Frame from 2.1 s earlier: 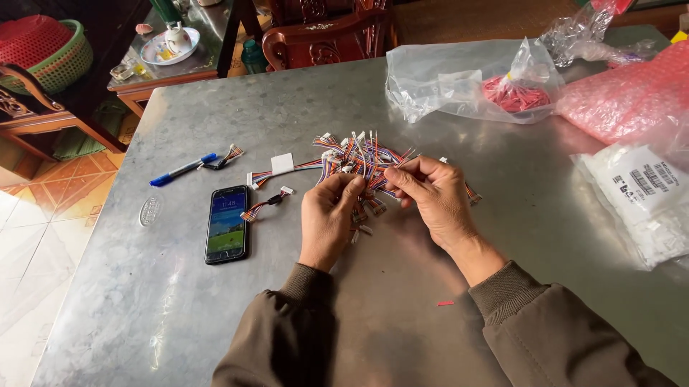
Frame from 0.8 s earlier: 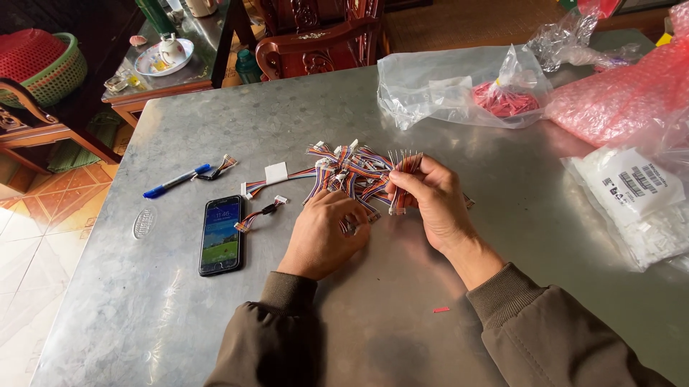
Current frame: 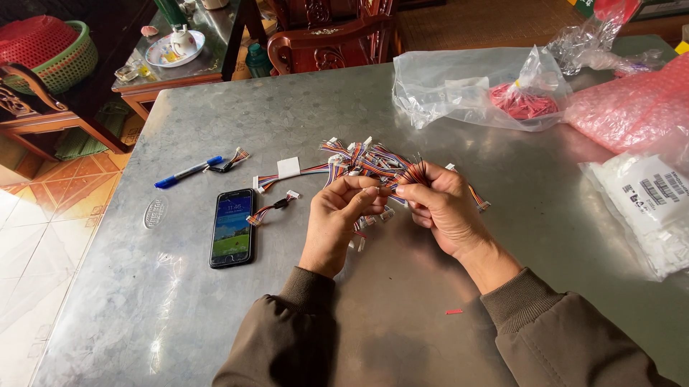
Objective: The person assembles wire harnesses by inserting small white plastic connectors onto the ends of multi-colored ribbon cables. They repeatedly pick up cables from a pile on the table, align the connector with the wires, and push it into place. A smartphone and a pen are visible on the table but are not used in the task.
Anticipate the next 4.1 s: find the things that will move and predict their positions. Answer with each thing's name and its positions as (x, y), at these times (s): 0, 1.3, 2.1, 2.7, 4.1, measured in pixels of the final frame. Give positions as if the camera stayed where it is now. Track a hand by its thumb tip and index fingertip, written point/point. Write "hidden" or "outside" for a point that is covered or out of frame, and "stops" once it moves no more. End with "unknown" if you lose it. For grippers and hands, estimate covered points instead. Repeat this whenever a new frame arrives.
right hand: (397, 189)/(403, 184) (388, 201)/(393, 197) (388, 202)/(393, 199) (390, 192)/(392, 195) (395, 197)/(399, 193)

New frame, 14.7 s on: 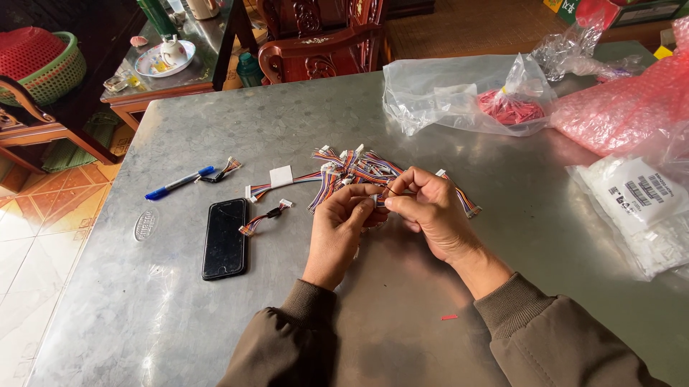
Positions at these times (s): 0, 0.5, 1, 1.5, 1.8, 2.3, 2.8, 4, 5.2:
multi-colored ribbon cable: (388, 195) (388, 198) (386, 200) (387, 200) (387, 200) (441, 208) (471, 213) stops
small white plastic connector: (376, 201) (375, 201) (377, 201) (378, 201) (378, 203) (432, 205) hidden hidden hidden
multi-colored ribbon cable: hidden hidden hidden hidden hidden hidden hidden (388, 181) (407, 180)
left hand: (373, 200)/(382, 189) (374, 200)/(382, 189) (373, 201)/(381, 190) (375, 201)/(385, 191) (373, 203)/(383, 193) (341, 202)/(345, 184) (344, 221)/(347, 203) (375, 201)/(372, 206) (378, 211)/(378, 202)
right hand: (386, 203)/(393, 198) (391, 194)/(395, 192) (390, 205)/(397, 205) (388, 209)/(393, 208) (384, 207)/(391, 202) (436, 184)/(437, 178) (394, 178)/(388, 160) (377, 195)/(382, 205) (396, 192)/(398, 187)

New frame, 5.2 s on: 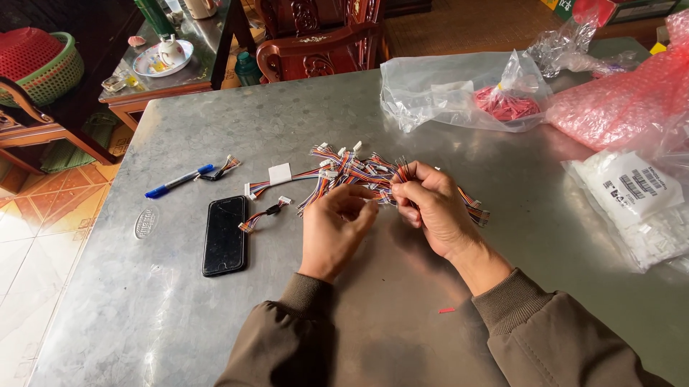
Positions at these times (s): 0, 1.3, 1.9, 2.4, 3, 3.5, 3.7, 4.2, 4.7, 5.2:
multi-colored ribbon cable: (404, 175) (387, 190) (390, 184) (396, 183) (390, 187) stops
small white plastic connector: (376, 201) (367, 190) (371, 193) (372, 191) (370, 191) (374, 193) stops
left hand: (375, 207)/(375, 198) (364, 195)/(368, 182) (367, 190)/(372, 186) (370, 199)/(373, 177) (367, 198)/(371, 179) (374, 191)/(376, 186) (373, 190)/(377, 189) (373, 199)/(376, 181) (371, 201)/(376, 183) (374, 191)/(378, 186)
right hand: (393, 187)/(395, 183) (377, 201)/(382, 197) (379, 198)/(382, 192) (386, 200)/(389, 195) (381, 203)/(387, 199) (382, 205)/(382, 198) (379, 204)/(382, 195) (385, 201)/(389, 195) (382, 203)/(388, 199) (379, 200)/(384, 194)

